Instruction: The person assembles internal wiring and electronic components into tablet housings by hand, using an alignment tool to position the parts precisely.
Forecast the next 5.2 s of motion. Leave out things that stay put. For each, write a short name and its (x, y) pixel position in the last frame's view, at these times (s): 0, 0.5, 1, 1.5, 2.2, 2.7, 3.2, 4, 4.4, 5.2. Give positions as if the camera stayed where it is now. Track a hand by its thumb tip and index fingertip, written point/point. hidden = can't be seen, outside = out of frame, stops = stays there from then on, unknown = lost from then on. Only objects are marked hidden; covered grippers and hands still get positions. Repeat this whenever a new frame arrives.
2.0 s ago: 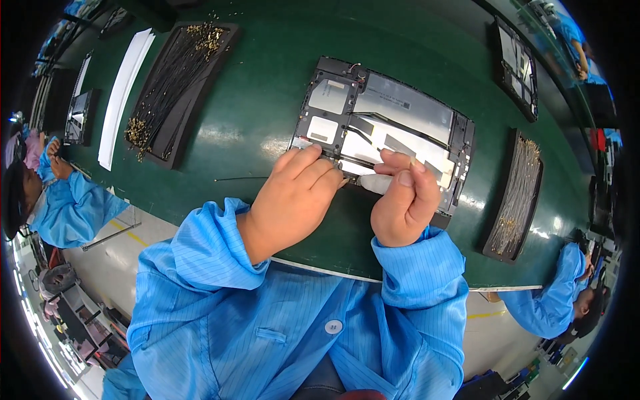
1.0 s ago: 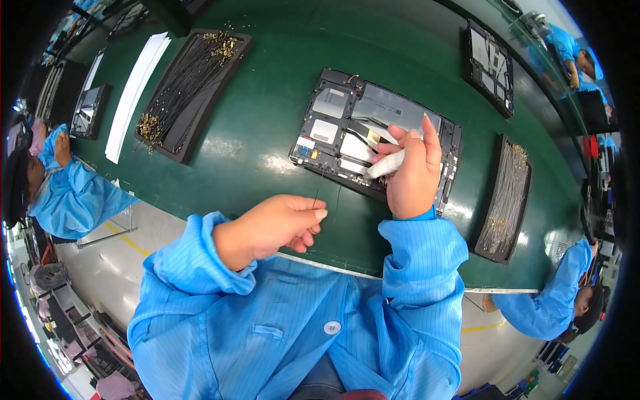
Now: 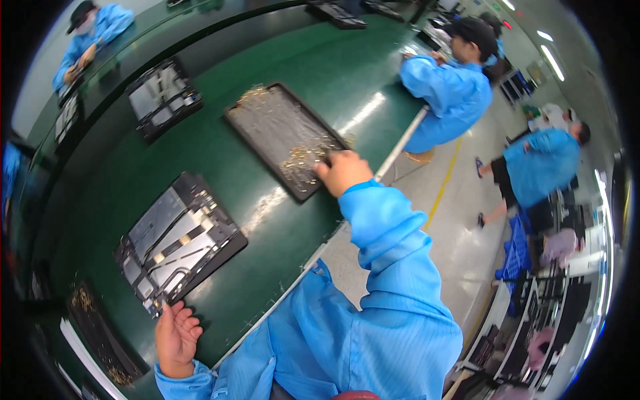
open black tablet housing: (178, 243) (178, 243) (178, 243) (178, 243) (178, 243) (178, 243) (178, 243) (178, 243) (178, 260) (48, 273)
white alignment tool: hidden hidden hidden hidden hidden (245, 247) (218, 244) (197, 247) (268, 253) hidden
thin gray cable: hidden hidden (315, 170) (317, 169) (225, 316) (163, 268) (164, 272) hidden hidden hidden
left hand: (162, 305)/(182, 306) (163, 304)/(181, 305) (162, 306)/(181, 306) (165, 306)/(180, 305) (240, 333)/(231, 318) (211, 278)/(203, 269) (212, 275)/(207, 264) (181, 275)/(178, 261) (125, 300)/(141, 300) (61, 254)/(64, 253)
right hand: (324, 157)/(334, 155) (318, 163)/(321, 166) (328, 179)/(329, 179) (329, 176)/(329, 184) (235, 321)/(240, 322) (227, 209)/(224, 198) (222, 221)/(217, 205) (186, 225)/(186, 223) (228, 240)/(245, 256) (189, 294)/(189, 285)

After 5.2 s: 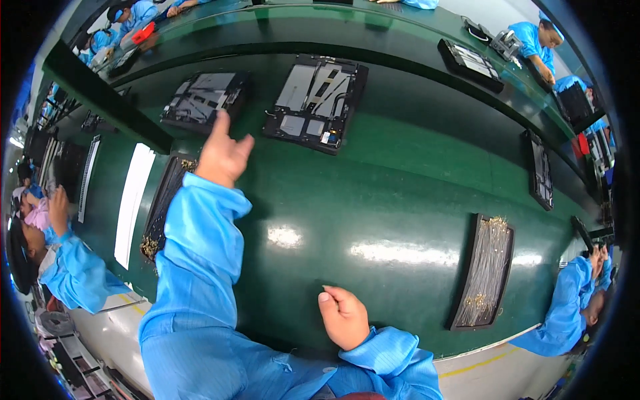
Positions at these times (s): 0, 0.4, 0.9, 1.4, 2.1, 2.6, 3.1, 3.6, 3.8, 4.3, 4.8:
open black tablet housing: (315, 100) (317, 87) (341, 283) (345, 269) stops
white alignment tool: hidden hidden (309, 351) (314, 341) (340, 354) (340, 359) (334, 322) (320, 319) (325, 314) (337, 303) (330, 308)
thin black cable: hidden hidden hidden hidden (293, 304) (243, 303) (241, 292) (242, 289) (242, 288) (263, 282) (290, 305)
left hand: (231, 114)/(231, 112) (285, 104)/(287, 115) (283, 253)/(283, 248) (189, 214)/(188, 214) (263, 317)/(265, 313) (302, 329)/(308, 325) (301, 315)/(307, 308) (300, 317)/(307, 308) (299, 316)/(303, 308) (263, 295)/(267, 286) (292, 331)/(294, 317)
right hand: (324, 298)/(328, 288) (320, 306)/(321, 296) (295, 356)/(292, 326) (297, 343)/(295, 326) (326, 325)/(317, 315) (336, 330)/(327, 327) (353, 321)/(363, 302) (319, 319)/(325, 307) (304, 315)/(311, 307) (358, 290)/(355, 271) (341, 285)/(339, 266)

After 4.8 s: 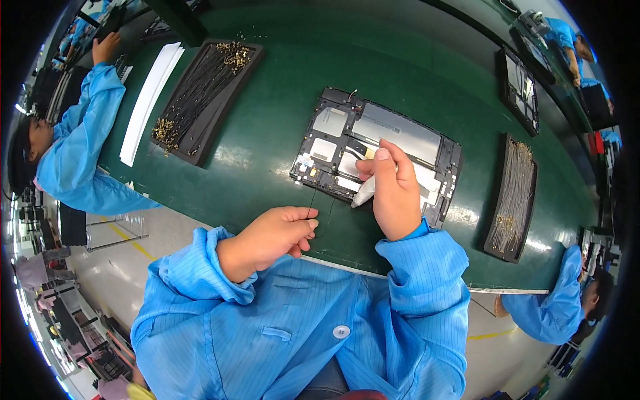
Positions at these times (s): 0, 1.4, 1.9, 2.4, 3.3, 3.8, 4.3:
white alignment tool: (366, 190) hidden hidden hidden (421, 218) hidden hidden
thin black cable: (312, 202) (331, 136) (331, 136) (331, 136) (331, 136) hidden hidden
thin gray cable: hidden (509, 226) (530, 239) (366, 238) (343, 149) hidden hidden
left hand: (315, 224)/(316, 215) (301, 178)/(308, 189) (336, 206)/(336, 195) (355, 238)/(365, 230) (379, 213)/(386, 205) (377, 207)/(384, 198) (299, 122)/(286, 113)
right hand: (383, 153)/(377, 143) (509, 242)/(501, 243) (531, 249)/(524, 244) (377, 249)/(364, 253) (441, 219)/(452, 203) (389, 194)/(391, 195) (439, 196)/(440, 188)

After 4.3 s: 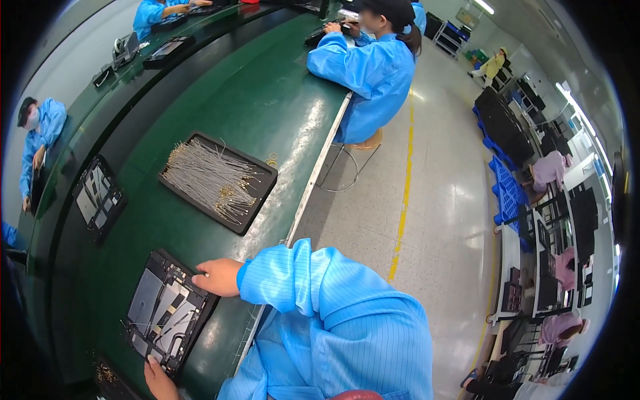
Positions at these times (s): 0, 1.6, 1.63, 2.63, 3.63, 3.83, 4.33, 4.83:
open black tablet housing: (168, 312) (69, 341) (69, 341) (69, 341) (69, 341) (69, 341) hidden hidden
open black tablet housing: (98, 197) (87, 224) (87, 226) (171, 315) stops
white alignment tool: hidden hidden hidden hidden hidden (217, 343) (235, 355) (189, 338)
thin black cable: hidden hidden hidden hidden (180, 361) (183, 361) (189, 398) (186, 396)
left hand: (147, 360)/(145, 360) (96, 272)/(82, 270) (97, 273)/(84, 269) (129, 396)/outside (180, 378)/(170, 376) (185, 378)/(173, 377) (210, 366)/(199, 363) (202, 358)/(192, 354)
right hand: (190, 278)/(194, 263) (252, 277)/(243, 270) (252, 277)/(243, 271) (248, 271)/(242, 267) (181, 344)/(184, 335) (185, 337)/(193, 337) (207, 350)/(213, 354) (178, 324)/(171, 311)

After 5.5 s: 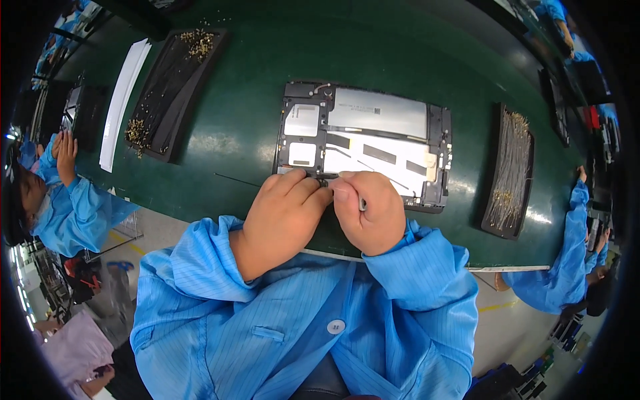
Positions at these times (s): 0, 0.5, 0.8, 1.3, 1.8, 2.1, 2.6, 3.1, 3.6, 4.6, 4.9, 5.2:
white alignment tool: (361, 203) (361, 178) (342, 169) (340, 171) hidden hidden hidden hidden (484, 271) (416, 214) (410, 205) (409, 205)
thin black cable: (245, 182) (261, 191) (258, 175) (289, 192) (315, 138) (330, 108) stops
thin gray cable: hidden hidden hidden hidden hidden hidden hidden (503, 209) (509, 224) (324, 136) (322, 137) hidden
left hand: (318, 208)/(325, 193) (303, 220)/(300, 225) (260, 159)/(270, 162) (296, 214)/(297, 207) (287, 181)/(292, 188) (276, 170)/(292, 179) (275, 169)/(294, 182) (304, 194)/(302, 188) (309, 202)/(306, 192) (361, 203)/(371, 193) (360, 203)/(370, 193) unknown
right hand: (333, 191)/(340, 184) (386, 146)/(375, 141) (369, 135)/(360, 134) (366, 136)/(357, 129) (296, 135)/(296, 138) (486, 169)/(481, 167) (505, 204)/(504, 206) (502, 233)/(498, 236) (512, 244)/(503, 242) (449, 209)/(449, 188) (433, 209)/(442, 190) (430, 207)/(437, 189)

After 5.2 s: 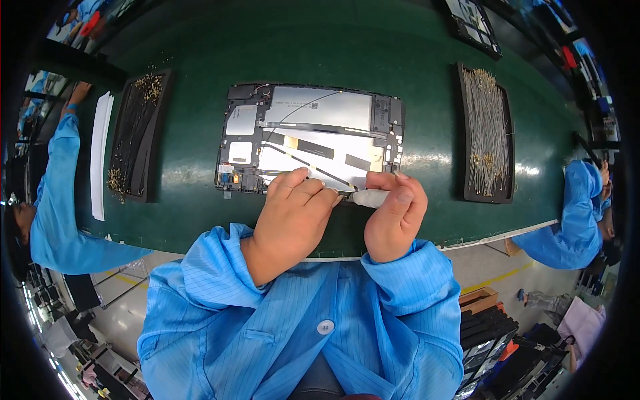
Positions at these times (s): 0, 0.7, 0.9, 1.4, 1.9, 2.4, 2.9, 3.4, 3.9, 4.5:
open black tablet housing: (311, 140) (311, 140) (313, 145) (290, 92) (180, 17) stops
open black tablet housing: (472, 26) (472, 26) (472, 26) (472, 26) (472, 26) outside (318, 49) (309, 134) stops
white alignment tool: (370, 198) (392, 200) (406, 244) (334, 205) (402, 96) (429, 37) (306, 230) (306, 245) (305, 257) (296, 232)
right hand: (394, 195)/(398, 174) (416, 162)/(405, 150) (405, 194)/(399, 191) (329, 154)/(315, 174) (407, 47)/(397, 60) (447, 16)/(433, 20) (268, 184)/(266, 185) (256, 260)/(262, 264) (255, 250)/(258, 244) (260, 195)/(256, 188)

